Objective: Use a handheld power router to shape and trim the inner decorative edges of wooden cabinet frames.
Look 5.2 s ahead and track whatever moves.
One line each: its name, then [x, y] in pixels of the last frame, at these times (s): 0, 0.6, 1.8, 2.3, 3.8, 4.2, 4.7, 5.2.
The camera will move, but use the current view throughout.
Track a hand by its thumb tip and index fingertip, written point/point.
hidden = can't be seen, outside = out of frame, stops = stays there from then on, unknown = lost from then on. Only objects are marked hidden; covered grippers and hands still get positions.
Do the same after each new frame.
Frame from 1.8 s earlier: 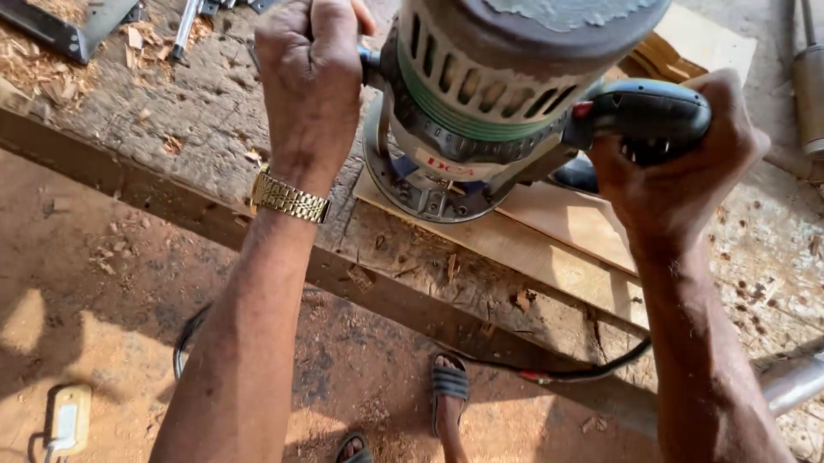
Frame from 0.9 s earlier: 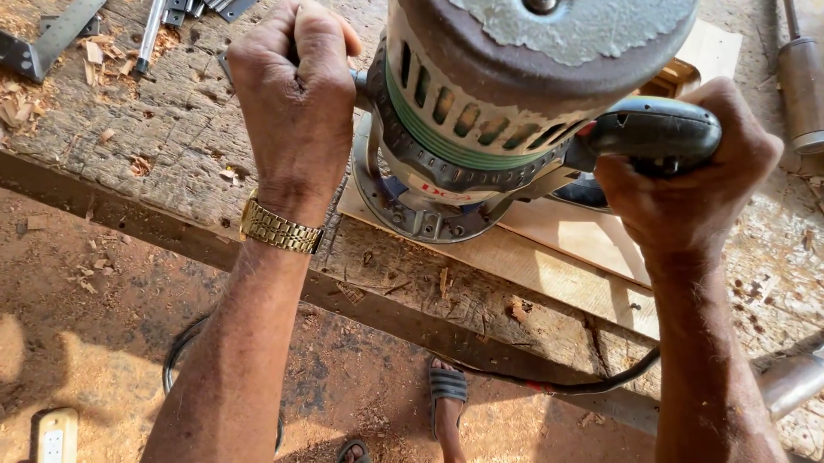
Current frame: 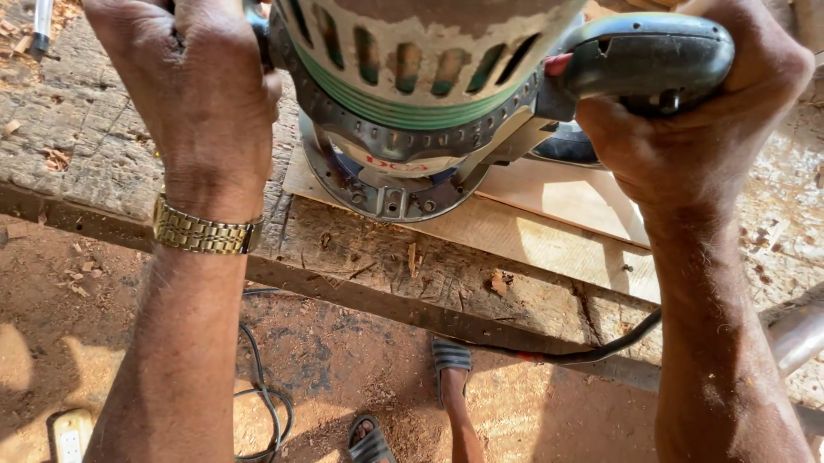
grey and green power router: [412, 71] [402, 62] [372, 61] [371, 58] [376, 62] [382, 71] [436, 189] outside
left hand: outside outside outside outside outside/[242, 56] outside/[234, 82] unknown
right hand: [583, 65]/[641, 39] [550, 67]/[626, 8] [567, 84]/[631, 53] [566, 75]/[631, 29] [548, 92]/[619, 71] [547, 102]/[627, 82] [562, 291]/[639, 276] [224, 252]/[270, 197]

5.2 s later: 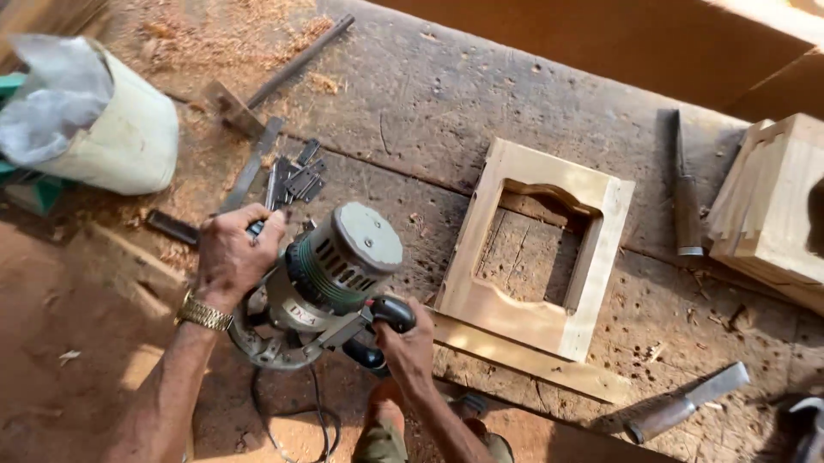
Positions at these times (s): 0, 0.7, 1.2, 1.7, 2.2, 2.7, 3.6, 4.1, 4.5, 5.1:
grey and green power router: [328, 280] [295, 267] [283, 272] [292, 285] [293, 271] [302, 263] [305, 266] [303, 266] [308, 262] [307, 269]
wooden cabinet frame: [534, 247] [534, 247] [529, 228] [674, 215] [545, 240] [532, 228] [535, 240] [542, 202] stops
left hand: [276, 215]/[275, 222] [230, 223]/[237, 236] [219, 230]/[222, 239] [231, 237]/[234, 254] [236, 225]/[240, 235] [248, 220]/[249, 229] stops
right hand: [375, 319]/[388, 298] [452, 257]/[420, 249] [475, 219]/[456, 218] [775, 212]/outside [592, 244]/[623, 234] [583, 223]/[622, 205] [583, 240]/[623, 224] [490, 297]/[506, 270] [486, 360]/[487, 314] [514, 366]/[542, 315]

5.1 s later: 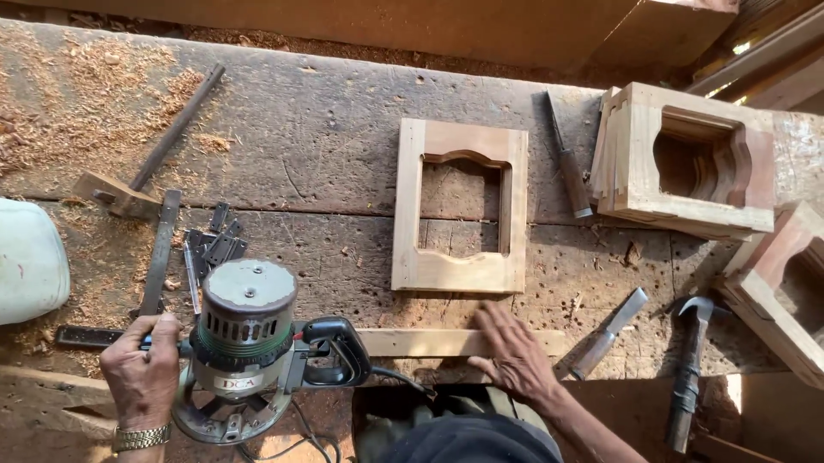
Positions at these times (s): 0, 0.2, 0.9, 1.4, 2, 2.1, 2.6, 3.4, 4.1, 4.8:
grey and green power router: [245, 341] [242, 341] [243, 341] [243, 345] [239, 340] [237, 334] [393, 282] [596, 149] [527, 154] [509, 121]
wooden cabinet frame: [461, 206] [461, 206] [460, 206] [461, 243] stops
left hand: [168, 316]/[170, 320] [164, 322]/[171, 323] [167, 316]/[175, 321] [161, 316]/[169, 326] [166, 328]/[175, 324] [162, 324]/[171, 330] [311, 243]/[321, 248] [578, 88]/[577, 100] [534, 78]/[527, 89] [508, 50]/[501, 77]
right hand: [469, 360]/[480, 307] [448, 363]/[463, 323] [435, 292]/[446, 256] [440, 329]/[447, 300] [348, 357]/[354, 336] [339, 348]/[350, 337] [493, 338]/[505, 305] [616, 202]/[631, 193] [558, 192]/[568, 200] [567, 177]/[588, 148]

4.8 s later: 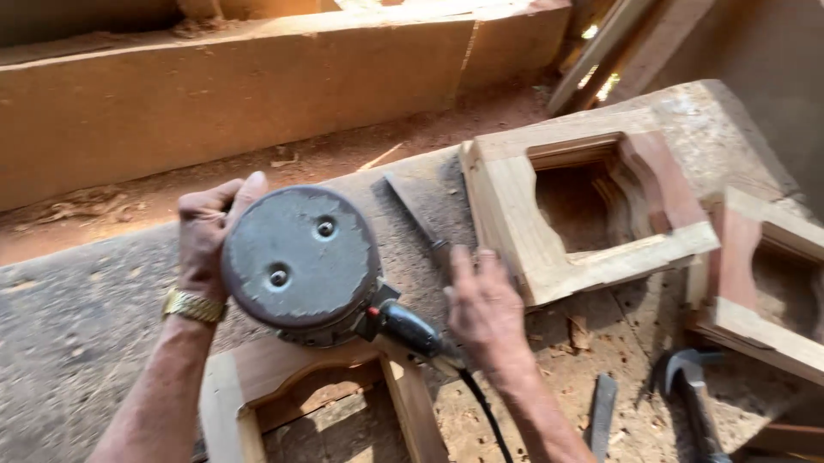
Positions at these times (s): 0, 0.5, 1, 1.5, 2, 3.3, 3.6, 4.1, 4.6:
grey and green power router: [309, 270] [318, 271] [325, 269] [439, 269] [458, 267] [439, 296] [447, 293] [442, 293] [438, 288]
narrow chisel with wooden handle: [431, 238] [676, 383] [599, 349] stops
left hand: [257, 180]/[267, 218] [269, 179]/[273, 214] [259, 194]/[270, 228] [370, 189]/[370, 224] [390, 206]/[392, 219] [373, 238]/[379, 254] [376, 236]/[382, 242] [368, 244]/[376, 249] [362, 237]/[371, 250]
right hand: [450, 292]/[462, 245] [628, 426]/[677, 417] [385, 372]/[414, 323] [491, 331]/[516, 326] [497, 324]/[529, 334] [479, 348]/[519, 356] [487, 344]/[526, 357] [487, 333]/[525, 350] [485, 336]/[517, 346]

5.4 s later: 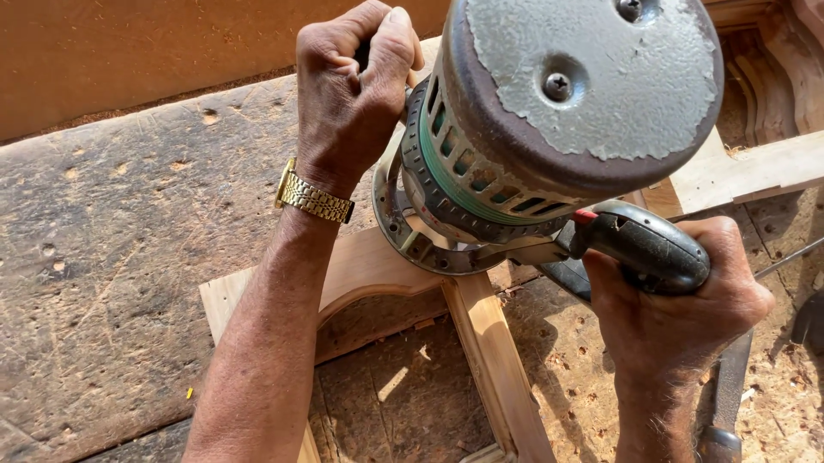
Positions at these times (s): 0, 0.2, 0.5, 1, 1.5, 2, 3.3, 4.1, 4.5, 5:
grey and green power router: [528, 141] [518, 138] [515, 136] [515, 132] [509, 133] [499, 133] [480, 147] [486, 157] [465, 163] [441, 171]
left hand: [402, 22]/[413, 73] [398, 25]/[410, 74] [392, 21]/[405, 70] [382, 18]/[397, 71] [366, 25]/[381, 75] [353, 23]/[370, 75] [344, 33]/[361, 83] [338, 49]/[359, 101] [302, 67]/[327, 117] [268, 81]/[299, 122]
right hand: [586, 231]/[655, 245] [583, 233]/[650, 247] [582, 229]/[652, 247] [578, 224]/[647, 244] [570, 222]/[635, 239] [560, 215]/[627, 237] [558, 229]/[621, 235] [560, 232]/[624, 256] [540, 239]/[605, 254] [521, 238]/[578, 252]

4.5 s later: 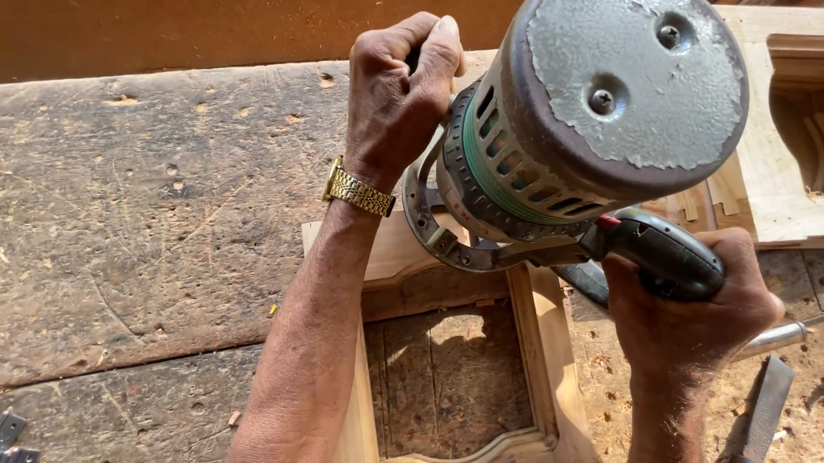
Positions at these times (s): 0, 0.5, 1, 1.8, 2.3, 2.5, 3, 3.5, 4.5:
grey and green power router: [564, 144] [541, 147] [506, 145] [455, 142] [426, 142] [416, 135] [402, 143] [396, 147] [380, 149]
left hand: [449, 29]/[452, 80] [417, 37]/[427, 80] [372, 35]/[391, 75] [313, 34]/[338, 82] [282, 32]/[308, 85] [275, 30]/[302, 83] [255, 35]/[288, 81] [249, 48]/[282, 82] [241, 56]/[252, 115]
right hand: [609, 233]/[672, 255] [592, 227]/[648, 248] [563, 232]/[626, 255] [524, 223]/[582, 249] [506, 218]/[561, 242] [497, 218]/[557, 244] [491, 216]/[547, 233] [495, 203]/[540, 222] [483, 203]/[536, 213]

